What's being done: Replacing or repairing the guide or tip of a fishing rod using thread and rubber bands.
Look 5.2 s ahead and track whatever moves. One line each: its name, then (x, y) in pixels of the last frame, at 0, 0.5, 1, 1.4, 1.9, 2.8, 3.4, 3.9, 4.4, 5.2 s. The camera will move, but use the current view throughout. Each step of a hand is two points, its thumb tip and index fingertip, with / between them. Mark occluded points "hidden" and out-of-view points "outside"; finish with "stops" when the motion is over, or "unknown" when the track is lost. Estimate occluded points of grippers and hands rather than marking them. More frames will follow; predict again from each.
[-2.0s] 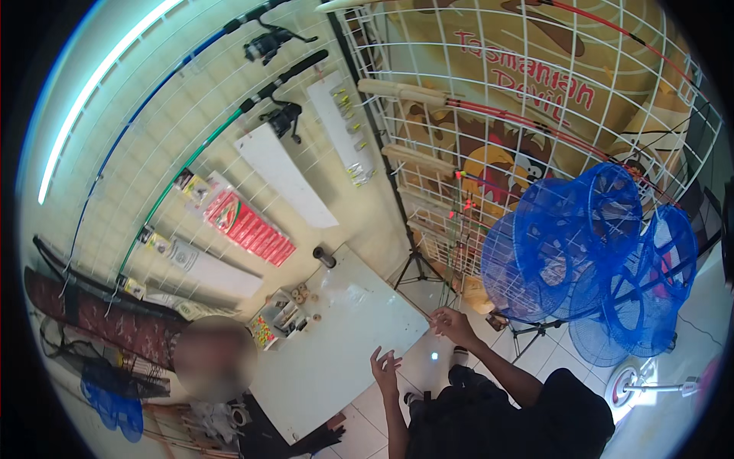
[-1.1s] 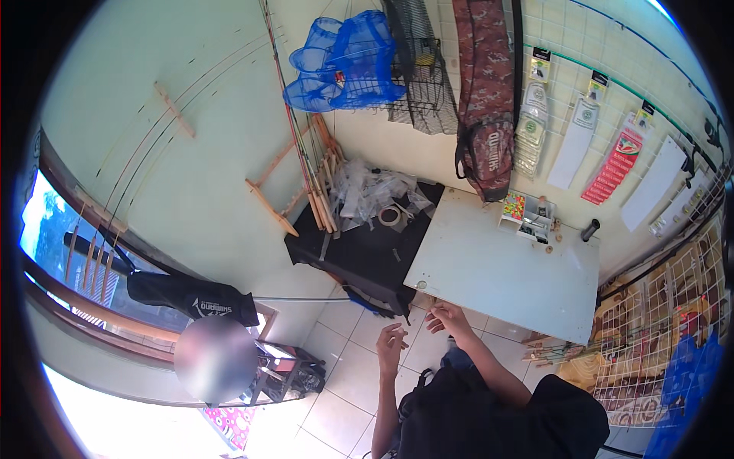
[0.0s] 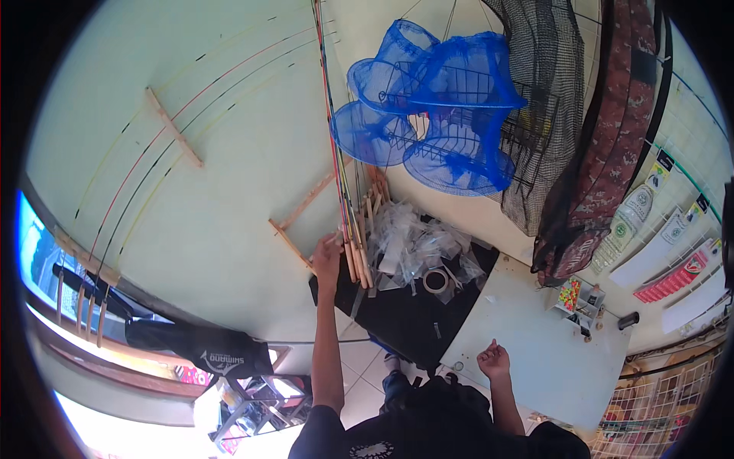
red fishing rod with wooden handle: (335, 161) (335, 161) (342, 122) (331, 121) (311, 126) (580, 153) (665, 230) (627, 165) (617, 170) (607, 202)
left hand: (339, 245)/(335, 234) (345, 184)/(338, 176) (346, 172)/(345, 167) (339, 173)/(341, 169) (318, 198)/(319, 194) (500, 336)/(507, 326) (577, 373)/(584, 360) (578, 317)/(582, 305) (584, 308)/(584, 298) (589, 303)/(592, 296)
right hand: (495, 344)/(493, 338) (466, 320)/(465, 315) (457, 324)/(456, 320) (458, 310)/(454, 306) (433, 303)/(424, 301) (464, 374)/(465, 366) (535, 394)/(535, 390) (551, 346)/(551, 343) (553, 342)/(556, 333) (545, 374)/(550, 367)

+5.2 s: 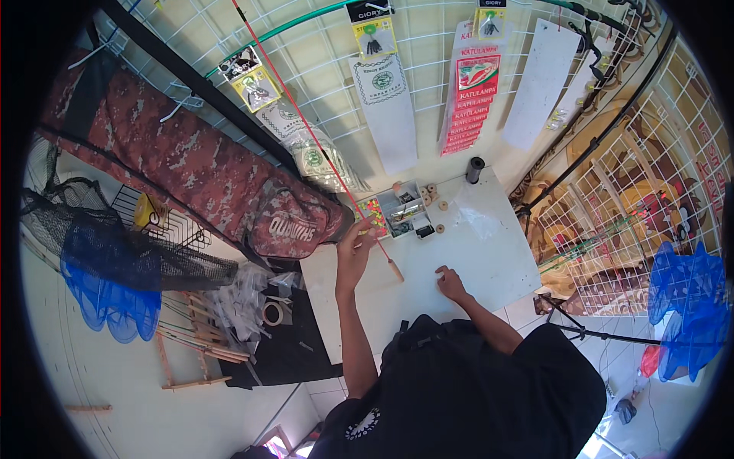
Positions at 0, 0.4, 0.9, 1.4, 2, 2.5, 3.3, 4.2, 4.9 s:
red fishing rod with wooden handle: (306, 124) (314, 119) (299, 115) (302, 121) (311, 120) (291, 118) (320, 184) stops
small wooden spool of thread: (443, 205) (443, 205) (443, 205) (443, 205) (443, 205) (443, 205) (441, 196) (404, 282) (416, 306)
left hand: (372, 231)/(373, 218) (381, 247)/(373, 229) (399, 255)/(390, 243) (392, 255)/(391, 249) (394, 263)/(394, 253) (389, 270)/(385, 258) (358, 270)/(357, 260) (412, 288)/(401, 272) (421, 308)/(410, 291)
right hand: (438, 280)/(437, 271) (437, 278)/(437, 270) (444, 256)/(433, 270) (439, 263)/(435, 266) (445, 264)/(441, 268) (455, 215)/(455, 209) (444, 205)/(444, 194) (416, 286)/(412, 266) (430, 301)/(433, 288)

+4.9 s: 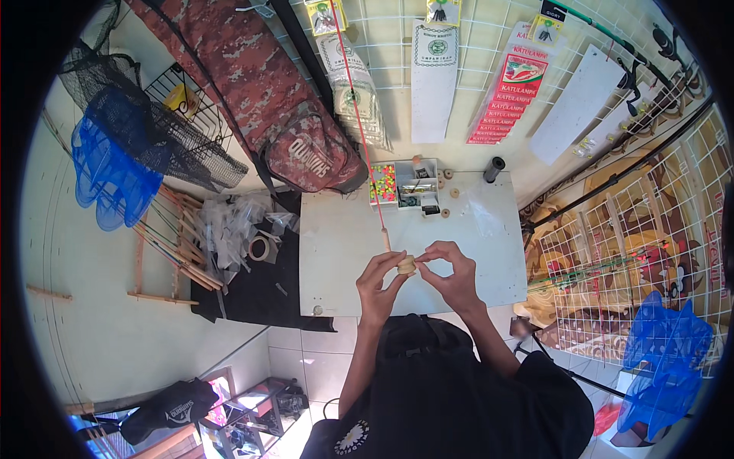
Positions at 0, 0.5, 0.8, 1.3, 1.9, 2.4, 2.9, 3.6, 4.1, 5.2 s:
small wooden spool of thread: (406, 265) (415, 268) (404, 262) (383, 257) (371, 256) (368, 262) stops
left hand: (409, 274)/(404, 252) (414, 277)/(411, 255) (404, 275)/(403, 254) (395, 273)/(392, 254) (392, 273)/(389, 251) (391, 278)/(395, 255) (393, 281)/(394, 252) (389, 278)/(386, 261) (391, 279)/(390, 263) (393, 284)/(395, 264)
right hand: (420, 267)/(427, 255) (425, 274)/(431, 264) (415, 275)/(420, 259) (407, 268)/(410, 263) (400, 267)/(400, 260) (400, 279)/(396, 266) (401, 284)/(397, 274) (399, 273)/(401, 268) (402, 281)/(403, 273) (407, 273)/(408, 267)

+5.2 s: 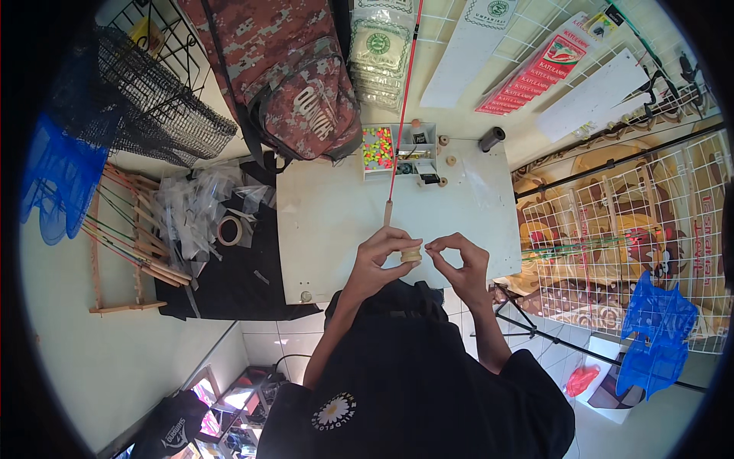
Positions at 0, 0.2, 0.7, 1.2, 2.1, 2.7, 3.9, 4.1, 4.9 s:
small wooden spool of thread: (411, 254) (413, 257) (412, 255) (413, 256) (417, 254) (413, 258) (396, 242) (393, 239) (391, 246)
left hand: (414, 267)/(417, 245) (415, 263)/(418, 240) (412, 263)/(418, 241) (410, 264)/(420, 242) (416, 263)/(422, 243) (411, 268)/(414, 245) (393, 243)/(395, 228) (390, 243)/(393, 228) (386, 241)/(392, 234)
right hand: (431, 255)/(435, 248) (430, 256)/(433, 248) (428, 260)/(433, 251) (428, 257)/(440, 255) (423, 259)/(429, 249) (429, 251)/(427, 252) (414, 238)/(413, 247) (403, 249)/(407, 252) (417, 229)/(414, 233)

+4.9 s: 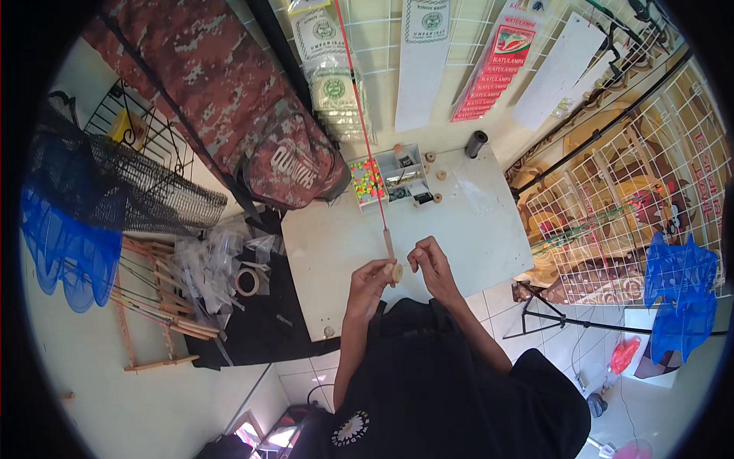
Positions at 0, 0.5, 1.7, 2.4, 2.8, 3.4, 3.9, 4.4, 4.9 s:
small wooden spool of thread: (393, 272) (368, 261) (373, 275) (388, 286) (374, 276) (348, 276) (321, 290) (361, 288) (353, 280)
left hand: (388, 269)/(393, 261) (360, 259)/(367, 253) (383, 270)/(382, 271) (393, 275)/(395, 276) (376, 267)/(379, 263) (342, 273)/(346, 269) (315, 284)/(315, 284) (368, 290)/(363, 279) (353, 280)/(347, 272)
right hand: (413, 252)/(412, 255) (412, 255)/(415, 257) (415, 265)/(416, 259) (398, 278)/(399, 273) (411, 272)/(412, 271) (455, 226)/(455, 226) (546, 216)/(541, 216) (492, 217)/(490, 220) (547, 207)/(542, 208)

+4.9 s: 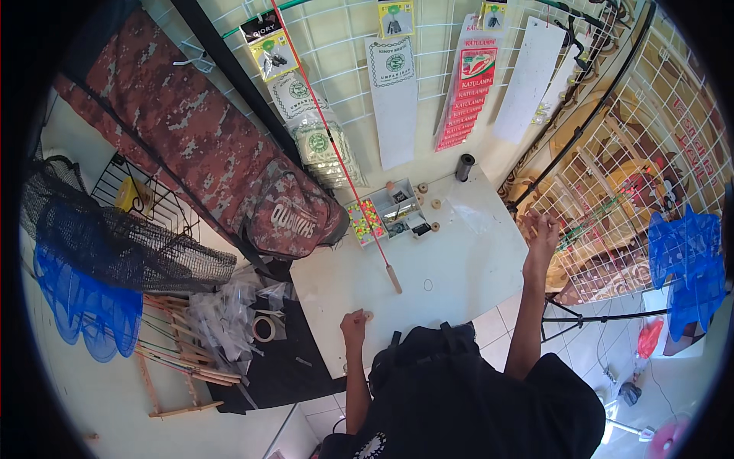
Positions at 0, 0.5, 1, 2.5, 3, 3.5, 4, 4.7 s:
left hand: (366, 316)/(360, 308) (368, 330)/(356, 310) (406, 310)/(398, 288) (389, 297)/(380, 280) (378, 286)/(370, 272) (378, 276)/(372, 263) (362, 248)/(356, 230) (369, 219)/(367, 206)
right hand: (541, 217)/(537, 218) (477, 238)/(479, 239) (408, 301)/(408, 290) (398, 297)/(399, 294) (390, 288)/(391, 286) (387, 285)/(388, 280) (394, 258)/(398, 257) (392, 253)/(394, 248)

